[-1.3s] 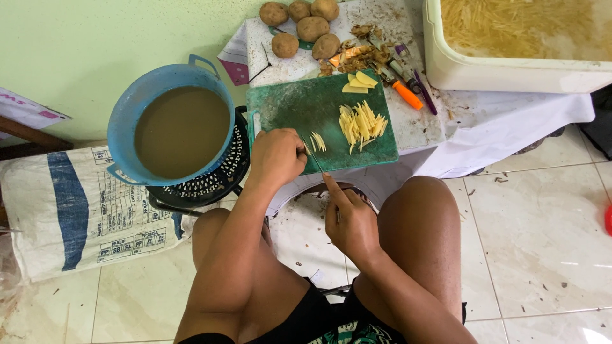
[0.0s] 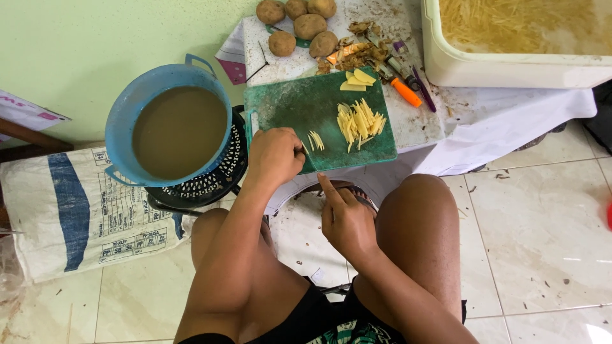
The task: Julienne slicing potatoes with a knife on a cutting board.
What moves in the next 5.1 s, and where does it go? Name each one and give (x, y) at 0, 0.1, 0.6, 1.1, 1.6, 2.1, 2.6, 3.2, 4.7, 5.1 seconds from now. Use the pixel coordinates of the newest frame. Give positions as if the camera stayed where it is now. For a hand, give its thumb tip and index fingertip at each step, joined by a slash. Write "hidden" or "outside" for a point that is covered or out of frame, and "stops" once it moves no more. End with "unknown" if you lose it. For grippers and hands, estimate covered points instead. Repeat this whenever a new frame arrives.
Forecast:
black-handled kitchen knife: (318, 173) (318, 172) (323, 176) (326, 176) (328, 173) (322, 175) (325, 178) (334, 171) (396, 50) (404, 66)
small bunch of potato strips: (317, 140) (317, 140) (317, 140) (317, 140) (317, 140) (317, 140) (317, 140) (320, 141) (330, 138) (330, 138)
left hand: (299, 153)/(298, 158) (298, 153)/(298, 158) (299, 154)/(301, 153) (299, 154)/(303, 153) (294, 152)/(297, 151) (294, 153)/(295, 149) (296, 151)/(291, 153) (296, 149)/(291, 153) (335, 118)/(331, 112) (350, 113)/(347, 107)
right hand: (331, 201)/(318, 174) (330, 200)/(318, 173) (337, 204)/(324, 177) (339, 205)/(328, 178) (341, 201)/(328, 174) (336, 202)/(322, 176) (338, 203)/(326, 179) (346, 198)/(336, 170) (399, 76)/(388, 57) (407, 71)/(401, 68)

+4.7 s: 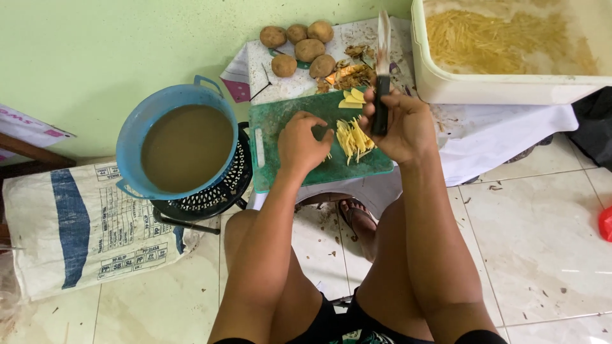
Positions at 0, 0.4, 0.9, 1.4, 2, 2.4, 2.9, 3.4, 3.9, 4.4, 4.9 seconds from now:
black-handled kitchen knife: (382, 75) (390, 88) (404, 85) (407, 84) (409, 83) (410, 84) (387, 98) (338, 178) (344, 170) (329, 171) (323, 166)
flat potato slice: (359, 95) (359, 95) hidden hidden hidden (352, 86) (305, 142) (295, 143) (292, 148) (308, 153) (311, 155)
left hand: (330, 134)/(326, 129) (343, 130)/(340, 124) (348, 107)/(353, 103) (352, 104)/(354, 102) (350, 101)/(347, 105) (344, 96)/(344, 100) (301, 149)/(295, 141) (292, 143)/(289, 141) (288, 149)/(287, 137) (300, 154)/(302, 147) (304, 157)/(307, 155)
right hand: (386, 96)/(376, 80) (393, 92)/(387, 89) (399, 94)/(393, 93) (401, 95)/(394, 92) (402, 96)/(395, 92) (404, 96)/(397, 93) (392, 110)/(381, 103) (350, 198)/(340, 177) (352, 189)/(349, 166) (341, 190)/(333, 164) (336, 191)/(326, 167)

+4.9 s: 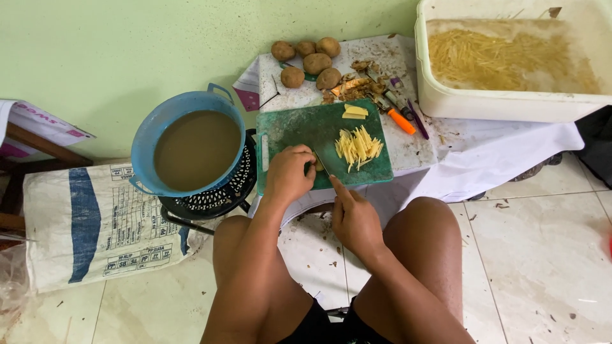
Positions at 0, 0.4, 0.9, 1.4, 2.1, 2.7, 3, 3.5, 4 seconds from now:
black-handled kitchen knife: (330, 176) (328, 176) (328, 176) (328, 176) (328, 174) (341, 188) (341, 189) (330, 179) (333, 181)
right hand: (341, 200)/(332, 177) (341, 201)/(332, 176) (339, 202)/(330, 177) (338, 202)/(329, 177) (337, 197)/(328, 174) (359, 215)/(347, 194) (358, 216)/(348, 197) (342, 204)/(333, 182) (346, 206)/(336, 184)

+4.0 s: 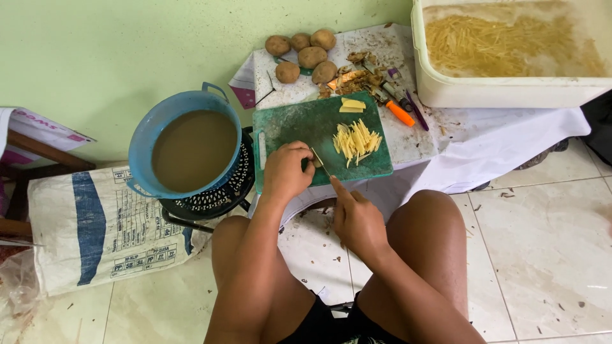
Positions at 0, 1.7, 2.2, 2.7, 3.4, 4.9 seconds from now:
black-handled kitchen knife: (330, 177) (345, 163) (341, 163) (337, 168) (329, 175) (328, 179)
right hand: (344, 202)/(334, 179) (351, 186)/(344, 161) (348, 189)/(342, 162) (348, 191)/(338, 165) (341, 198)/(331, 173) (338, 206)/(329, 179)

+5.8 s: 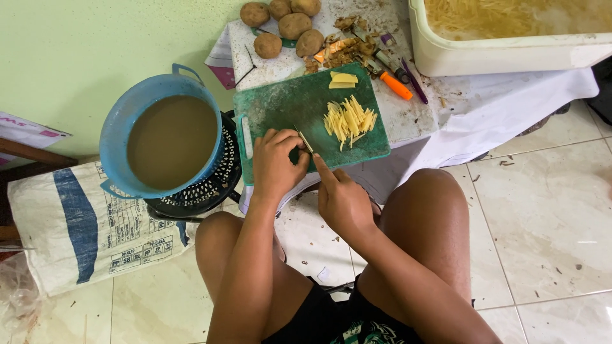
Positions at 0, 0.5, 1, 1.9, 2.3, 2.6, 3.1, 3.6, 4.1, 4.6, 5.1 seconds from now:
black-handled kitchen knife: (314, 155) (312, 155) (318, 163) (319, 164) (317, 162) (326, 158) (336, 152) (316, 162) (314, 162) stops
right hand: (328, 184)/(317, 156) (326, 183)/(316, 157) (331, 189)/(320, 163) (333, 190)/(321, 165) (330, 188)/(319, 162) (338, 184)/(328, 158) (347, 178)/(338, 150) (329, 189)/(318, 161) (326, 191)/(316, 163) stops

